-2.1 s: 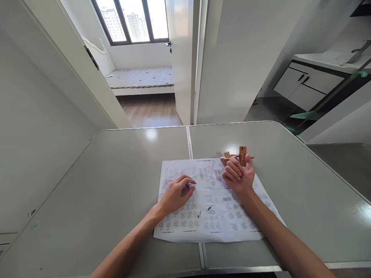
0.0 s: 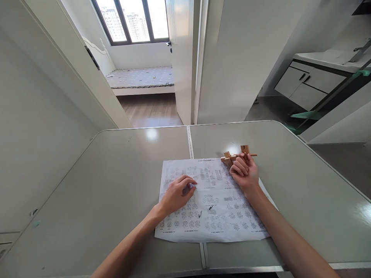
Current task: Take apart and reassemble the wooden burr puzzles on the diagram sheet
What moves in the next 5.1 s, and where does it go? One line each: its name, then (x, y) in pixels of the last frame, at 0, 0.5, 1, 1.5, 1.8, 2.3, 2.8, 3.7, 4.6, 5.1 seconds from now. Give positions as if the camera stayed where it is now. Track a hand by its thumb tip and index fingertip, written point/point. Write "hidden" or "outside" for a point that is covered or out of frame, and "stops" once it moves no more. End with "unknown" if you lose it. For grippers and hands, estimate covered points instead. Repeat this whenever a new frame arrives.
flat-slat wooden burr puzzle: (245, 153) (244, 150) (210, 168) (201, 178) (198, 182) (196, 186) (196, 186) (194, 183) (195, 181) (196, 180)
left hand: (195, 188)/(197, 187) (195, 188)/(197, 186) (197, 189)/(196, 181) (201, 199)/(192, 171) (201, 199)/(192, 170) (202, 206)/(195, 171) (202, 207)/(194, 173) (200, 199)/(192, 171) (201, 199)/(193, 170) (200, 198)/(196, 176)
right hand: (245, 153)/(245, 156) (236, 152)/(228, 161) (207, 177)/(204, 183) (203, 185)/(204, 192) (202, 188)/(202, 192) (200, 191)/(205, 196) (200, 190)/(207, 195) (204, 177)/(210, 190) (202, 177)/(206, 188) (202, 176)/(205, 187)

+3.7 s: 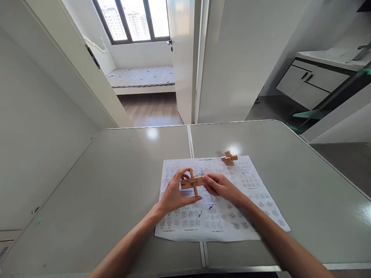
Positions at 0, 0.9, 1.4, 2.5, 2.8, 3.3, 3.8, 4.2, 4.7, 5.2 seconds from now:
flat-slat wooden burr puzzle: (194, 182) (195, 180) (196, 180) (196, 180) (195, 178) (200, 169) (199, 169) stops
notched wooden slat: hidden hidden hidden hidden (193, 189) (188, 186) (174, 169) (173, 165) (177, 169) (177, 169)
left hand: (200, 199)/(192, 171) (201, 199)/(192, 169) (200, 197)/(196, 175) (199, 197)/(200, 188) (199, 195)/(201, 190) (193, 183)/(193, 183) (174, 165)/(176, 170) (173, 167)/(175, 161) (175, 167)/(177, 167) (174, 167)/(175, 168)
right hand: (204, 177)/(210, 189) (202, 176)/(205, 187) (202, 176)/(205, 186) (202, 176)/(205, 187) (203, 175)/(206, 185) (209, 167)/(210, 178) (208, 168)/(211, 179) stops

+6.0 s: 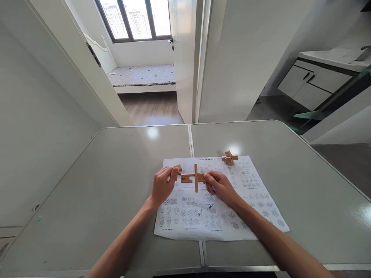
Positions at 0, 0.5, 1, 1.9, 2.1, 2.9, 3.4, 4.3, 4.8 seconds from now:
slotted wooden slat: hidden hidden (196, 179) (202, 178) (203, 178) (207, 178) stops
left hand: (176, 168)/(178, 178) (184, 173)/(180, 187) (184, 173)/(182, 186) stops
right hand: (205, 174)/(208, 185) (206, 175)/(208, 186) (206, 180)/(195, 175) (206, 177)/(199, 173) (208, 176)/(200, 174) (207, 175)/(204, 174) stops

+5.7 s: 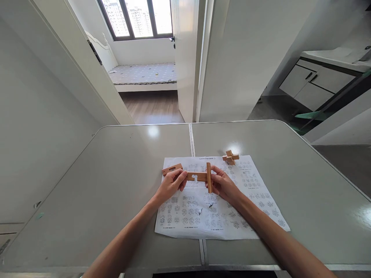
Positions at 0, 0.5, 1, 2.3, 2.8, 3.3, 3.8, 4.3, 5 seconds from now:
flat-slat wooden burr puzzle: (197, 177) (196, 177) (195, 178) (190, 180) (193, 175) (192, 174) (194, 173) (196, 172) (188, 174)
slotted wooden slat: (209, 178) (208, 180) (211, 175) (201, 176) (202, 179) (200, 182) (199, 181) (198, 183) (190, 182)
left hand: (186, 172)/(183, 184) (187, 172)/(185, 182) (186, 172)/(185, 179) (192, 184)/(190, 181) (190, 179)/(186, 180) (189, 178)/(185, 179) (189, 177)/(186, 177) (196, 189)/(198, 183) (192, 184)/(188, 179)
right hand: (207, 174)/(207, 173) (207, 176)/(206, 177) (211, 170)/(209, 173) (207, 168)/(204, 169) (206, 169)/(205, 171) (204, 172)/(204, 170) (203, 173)/(204, 171) (202, 173)/(204, 171) (198, 181)/(196, 173)

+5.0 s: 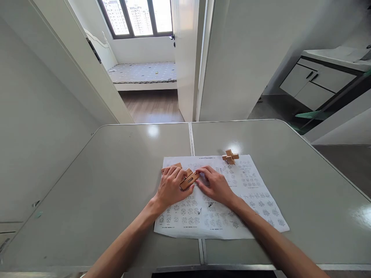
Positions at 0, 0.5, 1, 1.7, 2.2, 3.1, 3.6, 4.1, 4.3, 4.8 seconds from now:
flat-slat wooden burr puzzle: (187, 174) (183, 170) (178, 170) stops
slotted wooden slat: (189, 181) (185, 176) (178, 175) stops
pale square-bar wooden burr puzzle: (231, 157) (231, 157) (231, 157) (215, 161) (197, 182) (196, 186) (195, 184) (195, 185) (196, 188) (194, 181)
left hand: (191, 184)/(187, 179) (185, 179)/(183, 170) (185, 178)/(185, 171) (187, 178)/(188, 176) (198, 196)/(200, 173) (198, 201)/(197, 181) (199, 199)/(197, 178) (201, 201)/(199, 179) (201, 205)/(201, 182) (195, 195)/(199, 173)
right hand: (198, 181)/(196, 173) (200, 182)/(193, 175) (230, 153)/(218, 157) (208, 166)/(204, 178) (195, 191)/(197, 197) (196, 195)/(201, 204) (195, 193)/(203, 200) (196, 193)/(199, 202) (197, 196)/(200, 208) (194, 189)/(197, 201)

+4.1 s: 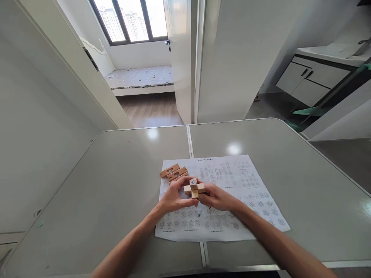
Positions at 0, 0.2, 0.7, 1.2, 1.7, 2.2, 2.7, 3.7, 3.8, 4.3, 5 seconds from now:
pale square-bar wooden burr puzzle: (194, 188) (195, 191) (193, 185) (190, 186) (190, 186) (190, 187) (189, 189) (194, 198) (192, 195) (190, 189) (190, 193)
left hand: (200, 204)/(198, 182) (200, 208)/(199, 185) (194, 198)/(198, 176) (200, 198)/(196, 178) (198, 195)/(196, 182) (197, 196)/(197, 183) (199, 202)/(198, 181) (202, 213)/(203, 188) (201, 210)/(201, 187) (200, 201)/(195, 180) (203, 203)/(196, 182)
right hand: (195, 197)/(199, 205) (196, 200)/(199, 211) (193, 192)/(197, 204) (192, 194)/(196, 194) (194, 192)/(198, 197) (193, 194)/(195, 197) (193, 194)/(195, 202) (197, 207)/(200, 216) (195, 203)/(203, 211) (195, 194)/(200, 200) (196, 195)/(199, 200)

